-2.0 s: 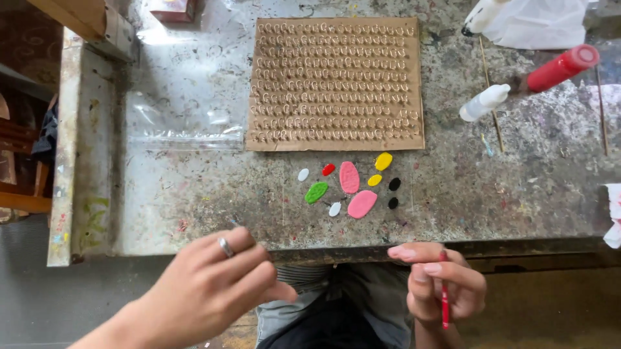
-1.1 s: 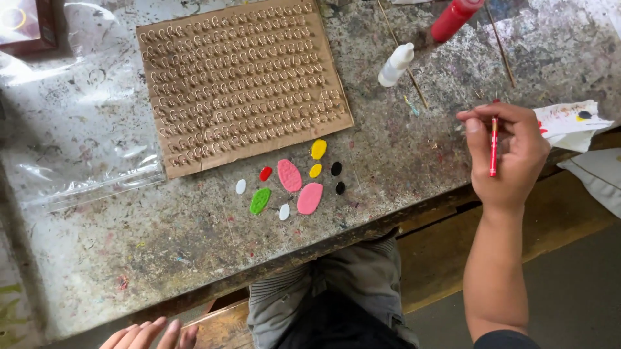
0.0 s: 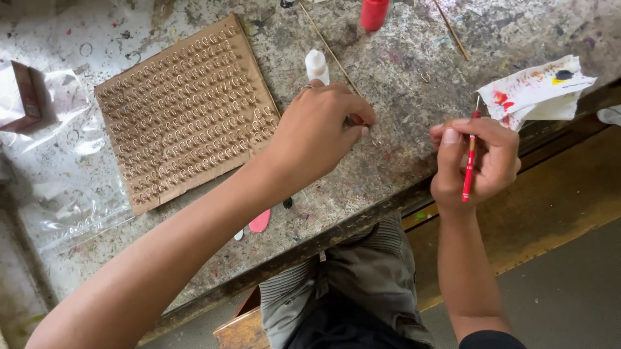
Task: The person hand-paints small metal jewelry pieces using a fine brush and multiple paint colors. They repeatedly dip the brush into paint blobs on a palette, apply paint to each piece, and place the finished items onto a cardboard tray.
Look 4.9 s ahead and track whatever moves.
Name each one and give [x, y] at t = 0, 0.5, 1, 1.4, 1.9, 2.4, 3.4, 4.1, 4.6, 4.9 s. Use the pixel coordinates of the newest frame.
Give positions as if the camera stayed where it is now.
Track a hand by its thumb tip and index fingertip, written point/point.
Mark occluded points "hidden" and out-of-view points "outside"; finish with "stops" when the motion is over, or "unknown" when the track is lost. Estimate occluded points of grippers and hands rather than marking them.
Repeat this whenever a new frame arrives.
red fine paintbrush: [472, 155] [474, 157] [548, 190] [536, 169] [461, 190] [285, 225] [303, 206] [233, 290] [208, 302] [211, 301]
small metal jewelry piece: [375, 141] [376, 143] [375, 141] [260, 265] [204, 311] [196, 300] [195, 301] [182, 296] stops
left hand: [362, 128]/[371, 124] [371, 138]/[374, 133] [359, 136]/[363, 148] [246, 257]/[255, 262] [197, 309]/[192, 315] [194, 298]/[186, 304] [189, 300]/[185, 301] [174, 297]/[175, 295] [176, 296]/[179, 296] [179, 294]/[178, 294]
right hand: [456, 132]/[462, 127] [457, 133]/[465, 130] [534, 167]/[539, 161] [524, 142]/[530, 151] [437, 167]/[452, 164] [267, 219]/[270, 222] [281, 202]/[293, 200] [214, 294]/[224, 288] [190, 298]/[194, 295] [196, 296]/[197, 296]

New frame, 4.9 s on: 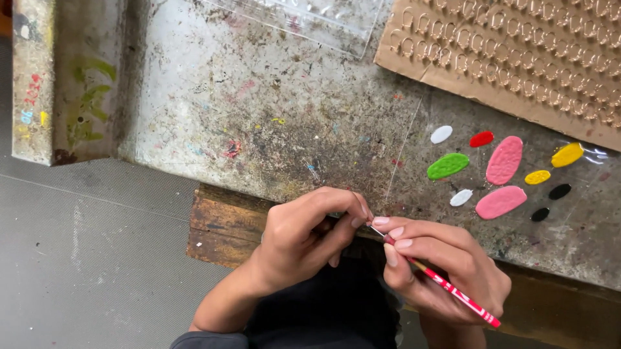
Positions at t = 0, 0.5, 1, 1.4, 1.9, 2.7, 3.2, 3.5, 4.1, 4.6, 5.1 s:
red fine paintbrush: [440, 280] [435, 279] [433, 278] [432, 279] [431, 278] [431, 279] [568, 330] outside outside [570, 321] [442, 284]
right hand: [389, 241]/[399, 246] [387, 244]/[400, 244] [386, 244]/[400, 244] [386, 246]/[399, 245] [387, 245]/[400, 244] [387, 246]/[399, 246] [515, 268]/[523, 275] [599, 232]/[605, 239] [584, 221]/[587, 228] [509, 293]/[522, 277] [392, 247]/[403, 251]

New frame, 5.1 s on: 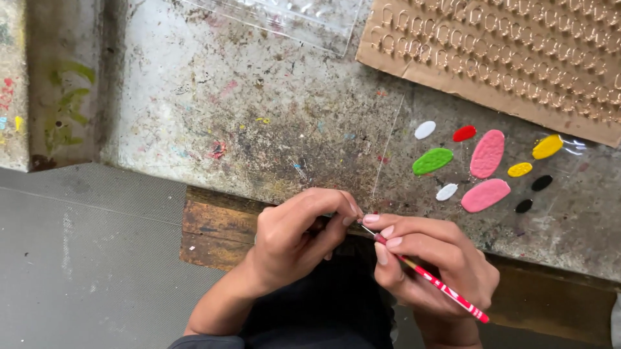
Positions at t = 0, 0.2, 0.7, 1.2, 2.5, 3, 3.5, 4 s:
red fine paintbrush: [429, 276] [425, 276] [421, 275] [419, 275] [416, 274] [418, 274] [417, 273] [440, 296]
right hand: [380, 242]/[391, 245] [377, 242]/[388, 244] [376, 242]/[387, 244] [374, 242]/[385, 243] [373, 243]/[384, 243] [376, 241]/[388, 242] [376, 242]/[387, 242] [395, 269]/[412, 264]

